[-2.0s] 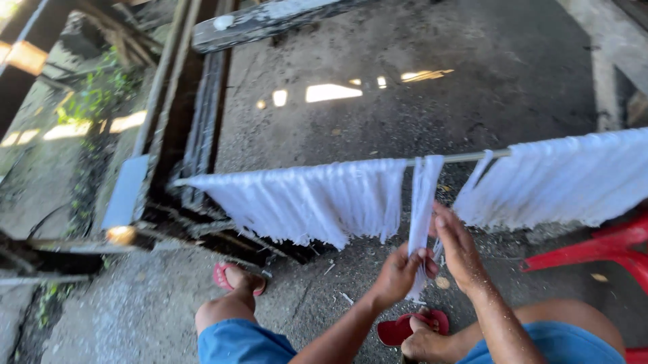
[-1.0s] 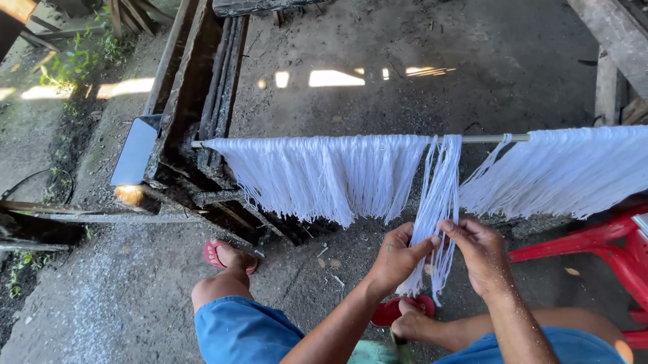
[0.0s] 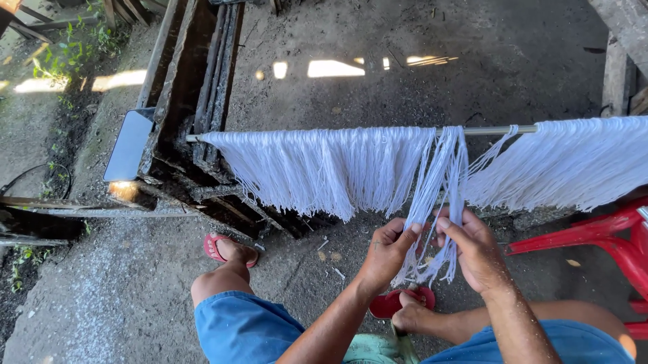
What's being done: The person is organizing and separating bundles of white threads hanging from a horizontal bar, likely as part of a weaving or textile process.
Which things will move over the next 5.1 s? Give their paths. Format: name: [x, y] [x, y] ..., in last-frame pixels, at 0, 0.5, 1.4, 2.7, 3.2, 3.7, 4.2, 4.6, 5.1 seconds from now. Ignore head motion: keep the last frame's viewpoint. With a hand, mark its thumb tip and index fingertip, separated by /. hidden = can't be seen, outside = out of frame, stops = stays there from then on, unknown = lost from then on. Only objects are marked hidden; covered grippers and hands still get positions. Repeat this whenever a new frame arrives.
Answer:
bundle of white threads: [440, 197] [435, 198] [442, 198] [437, 200] [535, 179] hidden hidden hidden hidden
bundle of white threads: hidden hidden hidden hidden hidden [416, 163] [493, 177] [469, 160] [453, 175]
left hand: [424, 222]/[426, 234] [425, 232]/[421, 233] [421, 229]/[421, 235] [416, 233]/[415, 225] [360, 184]/[360, 178] [356, 139]/[352, 126] stops
right hand: [437, 221]/[436, 217] [429, 221]/[431, 224] [440, 223]/[442, 222] [423, 223]/[421, 221] [529, 223]/[545, 219] [430, 153]/[425, 146] [499, 192]/[490, 190] [422, 200]/[416, 194] [458, 149]/[449, 145]

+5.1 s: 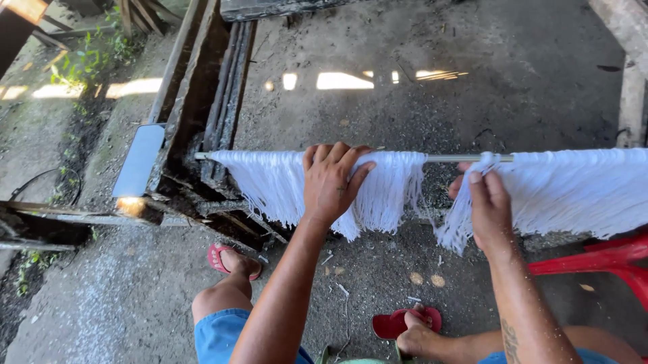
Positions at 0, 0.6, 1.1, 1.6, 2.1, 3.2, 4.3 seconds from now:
bundle of white threads: [469, 200] [460, 220] [467, 225] [462, 224] [461, 225] [466, 220] hidden
left hand: [374, 165]/[368, 150] [458, 236]/[458, 236] [447, 247]/[443, 246] [457, 256]/[448, 255] [449, 252]/[442, 254] [432, 301]/[430, 308] [424, 172]/[409, 153]
right hand: [476, 175]/[466, 169] [446, 268]/[432, 267] [484, 247]/[480, 251] [457, 248]/[448, 235] [449, 246]/[446, 244] [467, 234]/[457, 231] [443, 169]/[439, 167]

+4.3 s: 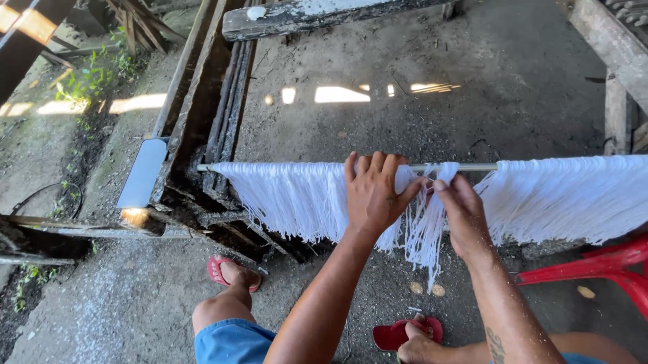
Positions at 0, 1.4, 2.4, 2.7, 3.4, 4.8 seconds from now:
bundle of white threads: [430, 214] [440, 238] [433, 234] [436, 234] [431, 230] [438, 232]
left hand: [416, 181]/[402, 162] [441, 263]/[441, 269] [431, 255]/[428, 256] [443, 263]/[443, 273] [422, 268]/[420, 274] [424, 238]/[423, 240]
right hand: [434, 177]/[431, 176] [466, 256]/[449, 243] [469, 269]/[464, 261] [452, 278]/[443, 286] [432, 261]/[432, 259] [464, 252]/[468, 253]

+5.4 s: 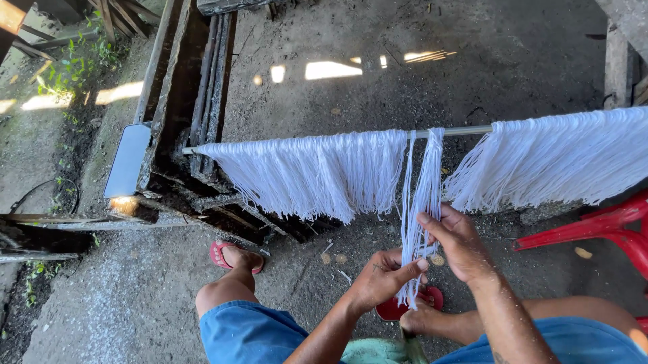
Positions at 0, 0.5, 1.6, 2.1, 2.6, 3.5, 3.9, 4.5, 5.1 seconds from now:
bundle of white threads: [423, 207] [434, 201] [425, 201] [430, 200] [434, 199] [424, 203] [436, 199] stops
left hand: [423, 260]/[423, 275] [396, 223]/[394, 229] [423, 218]/[423, 220] [429, 224]/[418, 211] [406, 222]/[410, 230] [413, 232]/[410, 235] [400, 244]/[399, 250] [379, 228]/[380, 227] [373, 225]/[371, 227]
right hand: [425, 219]/[423, 224] [451, 219]/[449, 220] [416, 223]/[417, 221] [431, 228]/[433, 223] [449, 218]/[441, 214] [418, 220]/[419, 225] [440, 213]/[431, 213] [435, 221]/[431, 221] [430, 216]/[427, 211]

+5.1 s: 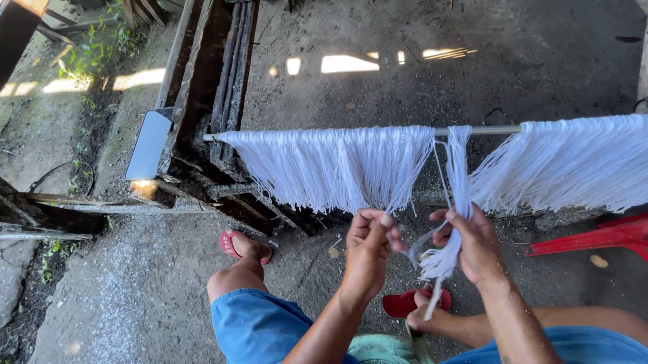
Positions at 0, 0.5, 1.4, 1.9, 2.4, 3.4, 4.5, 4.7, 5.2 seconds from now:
bundle of white threads: [459, 200] [448, 197] [509, 173] hidden hidden hidden hidden hidden hidden
bundle of white threads: hidden hidden hidden [426, 164] [436, 186] [437, 200] [439, 199] [434, 202] [432, 207]
left hand: [390, 220]/[389, 222] [415, 259]/[417, 273] [407, 140]/[413, 123] [407, 140]/[409, 127] [413, 145]/[409, 125] [429, 225]/[431, 232] [448, 209]/[443, 217] [443, 211]/[445, 214] [440, 245]/[439, 253]
right hand: [448, 214]/[445, 209] [429, 217]/[421, 227] [490, 221]/[514, 210] [441, 141]/[438, 142] [431, 181]/[415, 191] [452, 214]/[445, 218] [456, 220]/[455, 218] [470, 214]/[465, 210] [455, 216]/[439, 206]

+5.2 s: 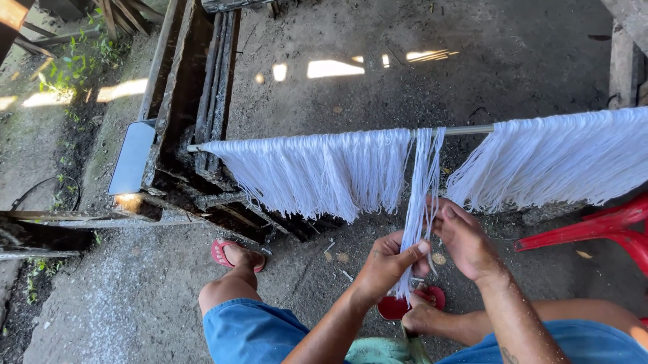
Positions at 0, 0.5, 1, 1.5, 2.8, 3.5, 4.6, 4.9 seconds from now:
bundle of white threads: [418, 207] [420, 199] [428, 196] [434, 199] [491, 171] hidden hidden hidden
bundle of white threads: hidden hidden hidden hidden hidden [429, 181] [428, 200] [421, 202]
left hand: [427, 244]/[427, 252] [405, 213]/[403, 215] [394, 214]/[397, 210] [400, 213]/[398, 214] [388, 165]/[386, 149] [403, 147]/[395, 126] [436, 220]/[434, 222] [430, 216]/[428, 220]
right hand: [442, 215]/[426, 205] [428, 209]/[429, 207] [455, 205]/[451, 199] [430, 205]/[425, 204] [478, 197]/[491, 183] [429, 176]/[413, 185] [436, 233]/[436, 234] [445, 230]/[445, 232]

